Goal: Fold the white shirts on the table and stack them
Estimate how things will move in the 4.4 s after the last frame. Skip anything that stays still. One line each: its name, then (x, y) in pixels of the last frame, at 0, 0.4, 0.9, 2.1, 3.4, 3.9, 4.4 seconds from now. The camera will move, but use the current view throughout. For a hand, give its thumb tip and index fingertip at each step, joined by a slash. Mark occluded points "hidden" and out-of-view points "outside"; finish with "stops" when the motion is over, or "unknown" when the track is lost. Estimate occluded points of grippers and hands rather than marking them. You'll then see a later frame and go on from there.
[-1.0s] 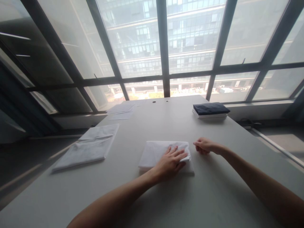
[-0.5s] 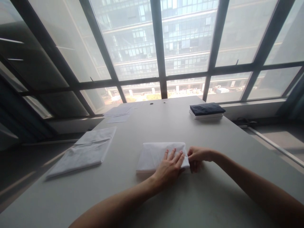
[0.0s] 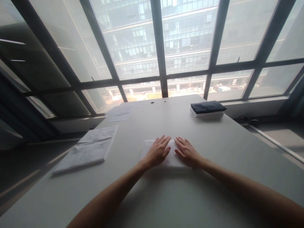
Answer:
small folded white shirt: (167, 155) (167, 155) (167, 155) (186, 138) (207, 102) (206, 105) (207, 107)
left hand: (171, 149)/(173, 141) (154, 148)/(151, 140) (155, 165)/(159, 151) (151, 140)/(155, 144) (153, 144)/(156, 149) (154, 145)/(157, 151) (154, 146)/(158, 142)
right hand: (175, 151)/(173, 141) (178, 153)/(175, 142) (192, 141)/(188, 143) (194, 137)/(196, 135) (209, 100)/(207, 100) (211, 108)/(215, 105) (189, 121)/(189, 117)

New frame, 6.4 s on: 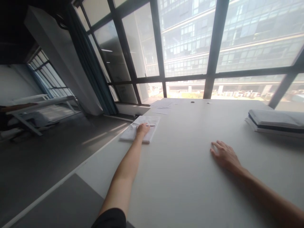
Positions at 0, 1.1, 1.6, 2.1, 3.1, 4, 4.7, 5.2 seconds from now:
white long-sleeved shirt: (142, 129) (175, 140) (176, 142) (197, 149) (202, 152) (203, 145) (201, 125) (201, 127)
left hand: (149, 126)/(148, 124) (192, 143)/(188, 135) (168, 129)/(168, 129) (185, 139)/(185, 136) (186, 122)/(185, 125) (196, 157)/(199, 148) (196, 132)/(197, 128) (186, 128)/(184, 122)
right hand: (213, 149)/(212, 143) (212, 144)/(213, 139) (211, 144)/(211, 139) (219, 140)/(215, 137) (223, 130)/(222, 128) (208, 162)/(205, 151) (205, 136)/(203, 130) (218, 134)/(218, 126)

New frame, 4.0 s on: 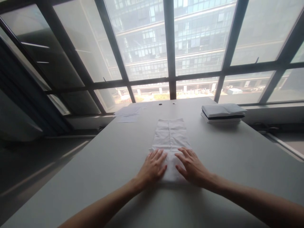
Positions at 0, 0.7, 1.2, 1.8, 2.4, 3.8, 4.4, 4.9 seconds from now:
white long-sleeved shirt: (171, 149) (168, 129) (168, 130) (168, 132) (170, 143) (177, 140) (178, 141) (175, 141)
left hand: (166, 165)/(168, 154) (165, 137)/(166, 132) (155, 134)/(152, 128) (147, 126)/(148, 121) (166, 136)/(165, 135) (168, 141)/(166, 135) (168, 141)/(167, 136) (152, 134)/(152, 125)
right hand: (176, 166)/(173, 156) (173, 139)/(170, 133) (183, 133)/(183, 126) (188, 131)/(182, 123) (179, 133)/(177, 130) (201, 132)/(201, 131) (198, 138)/(195, 133) (199, 138)/(195, 134)

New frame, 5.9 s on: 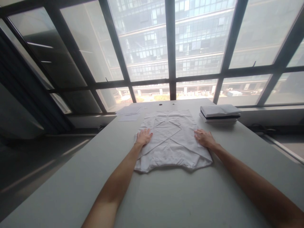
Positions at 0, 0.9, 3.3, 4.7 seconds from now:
left hand: (152, 134)/(150, 130) (165, 139)/(165, 138) unknown
right hand: (195, 136)/(194, 132) (195, 136)/(194, 132) (196, 136)/(194, 132) (188, 138)/(188, 141)

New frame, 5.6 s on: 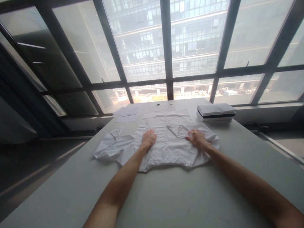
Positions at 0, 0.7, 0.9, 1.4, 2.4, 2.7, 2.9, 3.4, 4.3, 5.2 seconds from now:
left hand: (155, 135)/(154, 131) (155, 134)/(154, 131) (155, 134)/(154, 131) (155, 135)/(155, 131) (155, 144)/(155, 143) (156, 159)/(156, 146) (155, 160)/(156, 148) (157, 154)/(161, 153) (169, 161)/(170, 150) (168, 160)/(170, 149)

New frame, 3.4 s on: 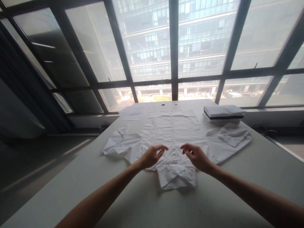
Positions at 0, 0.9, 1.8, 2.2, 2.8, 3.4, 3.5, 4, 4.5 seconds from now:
left hand: (166, 152)/(170, 152) (176, 160)/(177, 149) (175, 159)/(177, 148) (175, 159)/(177, 148) (176, 159)/(174, 148) stops
right hand: (185, 153)/(179, 151) (179, 158)/(174, 147) (176, 157)/(171, 148) (176, 157)/(172, 148) (178, 156)/(176, 147) stops

